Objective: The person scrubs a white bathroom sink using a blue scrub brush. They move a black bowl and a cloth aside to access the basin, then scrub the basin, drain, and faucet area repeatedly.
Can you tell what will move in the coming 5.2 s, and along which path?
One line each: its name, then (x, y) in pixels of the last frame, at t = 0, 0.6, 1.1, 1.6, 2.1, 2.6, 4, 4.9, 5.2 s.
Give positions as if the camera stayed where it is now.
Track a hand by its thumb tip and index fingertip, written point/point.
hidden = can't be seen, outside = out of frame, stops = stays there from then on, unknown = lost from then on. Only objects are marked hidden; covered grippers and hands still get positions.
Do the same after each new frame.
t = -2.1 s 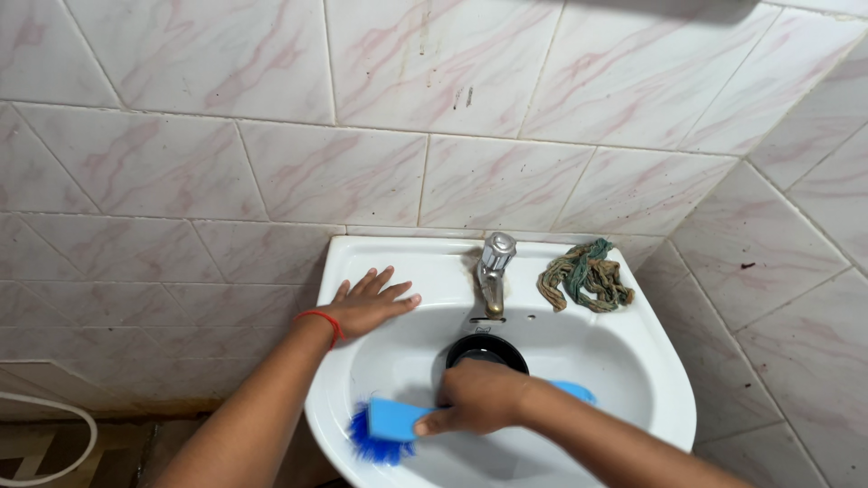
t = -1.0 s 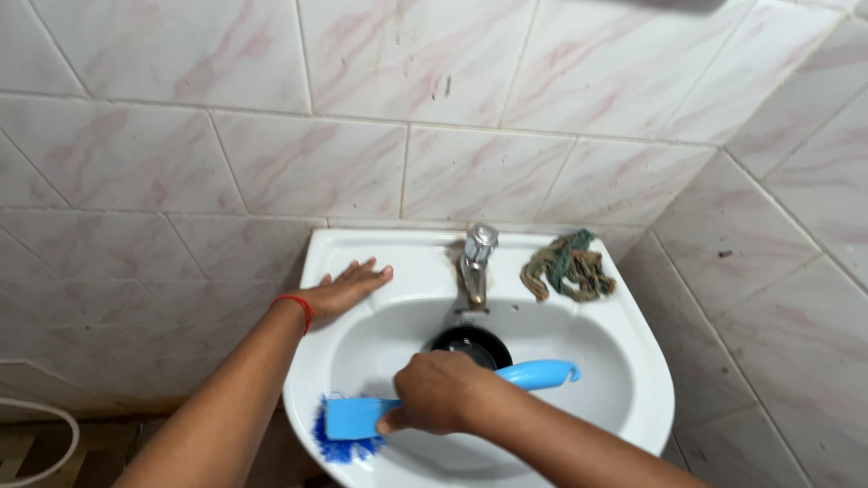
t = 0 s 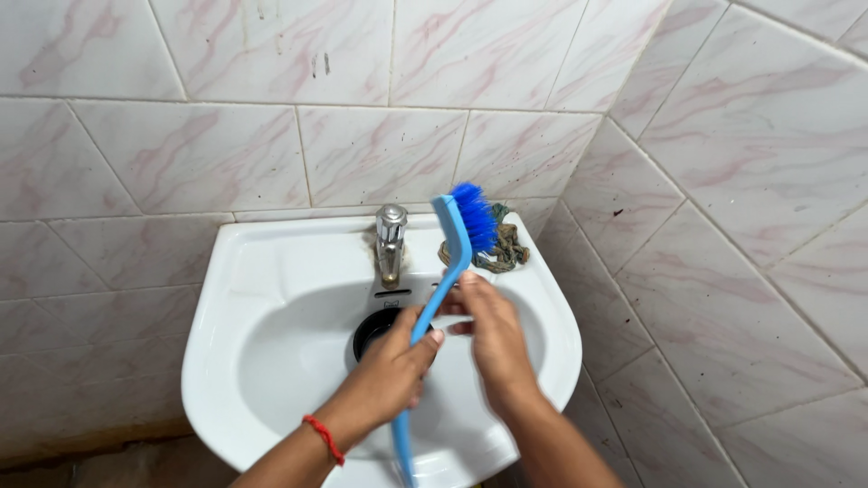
blue scrub brush: (433, 305) (458, 303) (493, 282) (502, 262) (514, 268) (520, 265) (508, 363) (252, 295) (142, 262)
black bowl: (382, 340) (382, 340) (382, 340) (382, 340) (382, 340) (382, 340) (382, 340) (368, 348) (310, 303)
left hand: (440, 328)/(438, 325) (448, 309)/(441, 305) (466, 288)/(466, 292) (476, 276)/(475, 281) (486, 283)/(484, 288) (500, 281)/(500, 284) (477, 379)/(473, 382) (222, 302)/(230, 290) (111, 270)/(117, 256)
right hand: (475, 278)/(446, 288) (548, 283)/(547, 269) (556, 288)/(553, 276) (556, 283)/(551, 274) (575, 280)/(574, 267) (583, 279)/(579, 268) (526, 276)/(507, 265) (392, 393)/(404, 384) (327, 353)/(342, 340)

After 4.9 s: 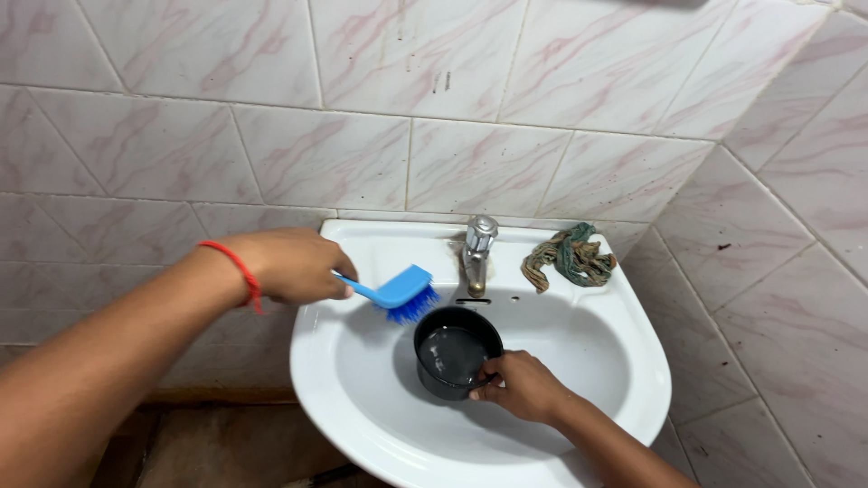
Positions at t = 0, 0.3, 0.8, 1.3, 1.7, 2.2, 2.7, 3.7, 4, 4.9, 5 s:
blue scrub brush: (366, 291) (278, 252) (277, 246) (491, 353) (559, 374) (568, 344) (460, 346) (464, 357) (504, 347) (472, 406) (439, 403)
black bowl: (457, 352) (410, 303) (378, 250) stops
left hand: (345, 295)/(346, 284) (258, 257)/(257, 245) (266, 258)/(266, 246) (487, 373)/(487, 355) (485, 381)/(483, 364) (377, 355)/(393, 335) (387, 353)/(398, 320) (392, 343)/(402, 312) (385, 342)/(408, 306) (388, 332)/(410, 298) (388, 332)/(410, 298)
right hand: (476, 399)/(486, 392) (423, 353)/(434, 342) (400, 299)/(407, 240) (533, 348)/(496, 374) (552, 380)/(551, 390) (585, 344)/(590, 343) (480, 353)/(494, 361) (490, 357)/(509, 367) (520, 350)/(539, 357) (477, 408)/(504, 412) (457, 401)/(485, 408)

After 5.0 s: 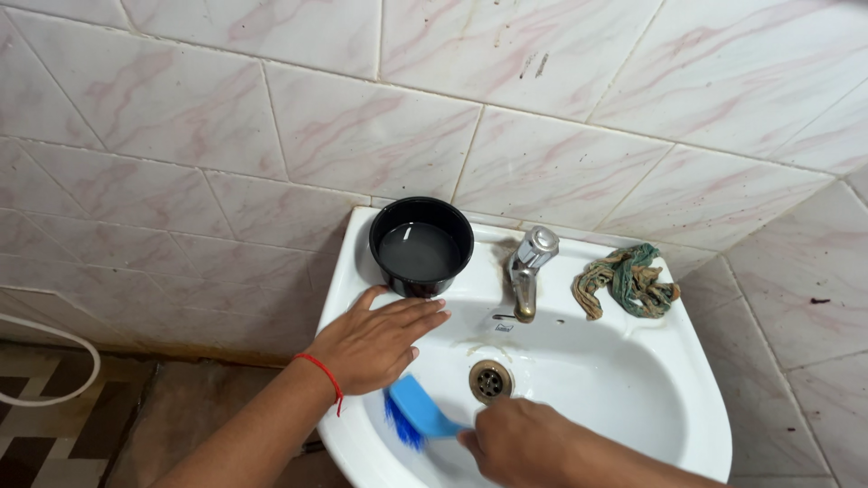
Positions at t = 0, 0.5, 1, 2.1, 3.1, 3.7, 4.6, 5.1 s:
blue scrub brush: (457, 431) (484, 401) (498, 377) (505, 372) (506, 372) (541, 374) (523, 353) (578, 357)
left hand: (412, 348)/(442, 309) (402, 351)/(444, 311) (404, 358)/(440, 313) (398, 355)/(435, 317) (395, 354)/(431, 316) (397, 355)/(434, 317) stops
right hand: (479, 435)/(508, 444) (492, 419)/(512, 422) (509, 394)/(514, 405) (525, 393)/(530, 397) (517, 384)/(533, 392) (540, 381)/(563, 396) (536, 364)/(552, 374) (572, 363)/(586, 379)

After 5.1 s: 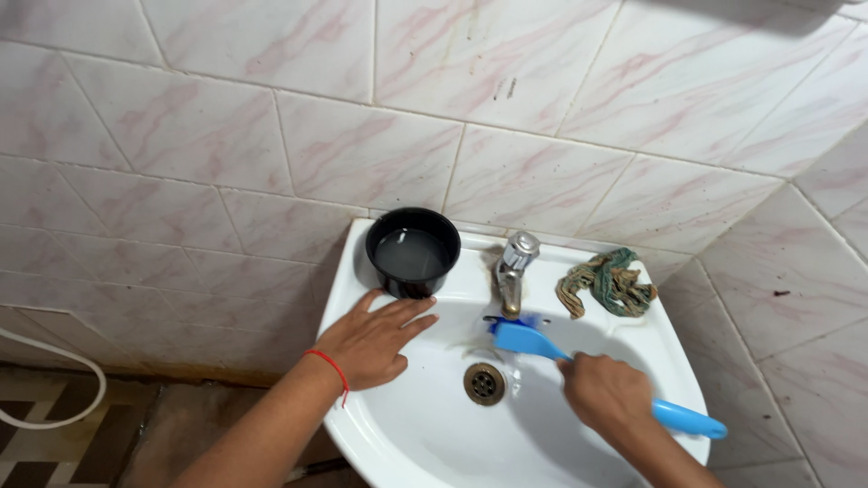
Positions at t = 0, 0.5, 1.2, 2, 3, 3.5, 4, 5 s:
blue scrub brush: (562, 357) (474, 346) (565, 357) (577, 367) (465, 377) (469, 403) (501, 387) (497, 380)
left hand: (397, 357)/(432, 315) (392, 355)/(431, 311) (393, 357)/(434, 309) (394, 355)/(434, 310) (396, 354)/(433, 310) (393, 355)/(433, 310) (403, 354)/(435, 310) (418, 357)/(433, 312)
right hand: (555, 361)/(570, 378) (481, 360)/(500, 370) (564, 362)/(579, 371) (578, 371)/(600, 390) (482, 383)/(491, 391) (482, 402)/(492, 406) (502, 386)/(511, 391) (510, 391)/(489, 379)

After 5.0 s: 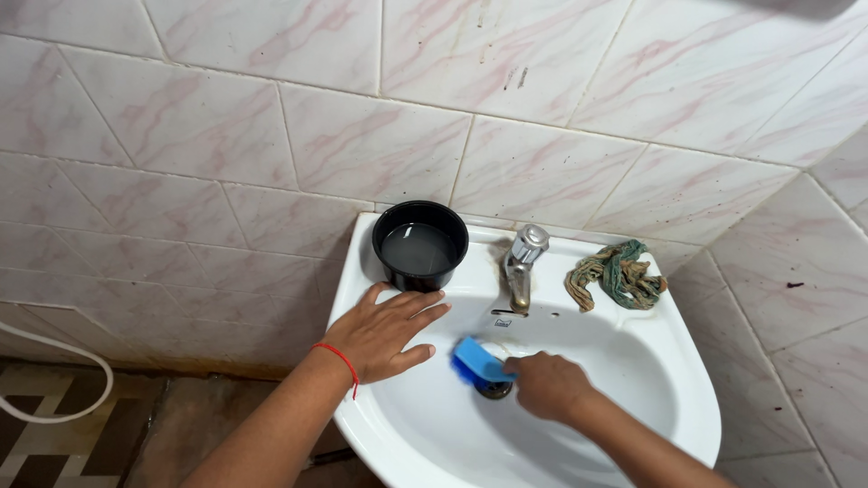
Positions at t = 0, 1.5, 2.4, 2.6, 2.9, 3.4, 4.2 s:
blue scrub brush: (509, 375) (463, 416) (589, 374) (490, 392) (552, 371) (521, 378) (501, 418)
right hand: (522, 387)/(501, 374) (491, 414)/(473, 410) (597, 387)/(590, 385) (533, 399)/(524, 399) (577, 390)/(564, 380) (560, 386)/(559, 387) (512, 406)/(508, 407)

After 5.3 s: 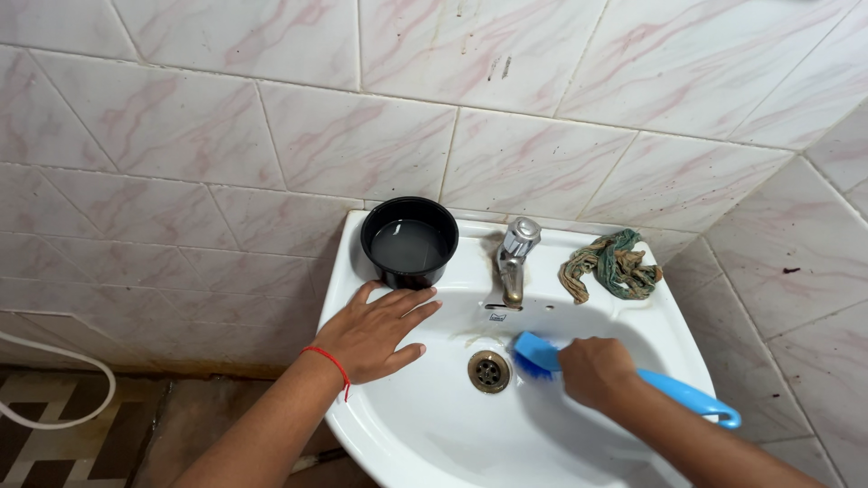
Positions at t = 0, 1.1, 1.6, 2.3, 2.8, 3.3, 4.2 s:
blue scrub brush: (559, 362) (550, 364) (582, 389) (565, 394) (571, 401) (570, 404) (523, 407)
right hand: (576, 374)/(577, 377) (566, 376)/(567, 379) (589, 391)/(597, 390) (570, 382)/(589, 386) (574, 391)/(587, 403) (559, 406)/(586, 404) (520, 401)/(550, 402)

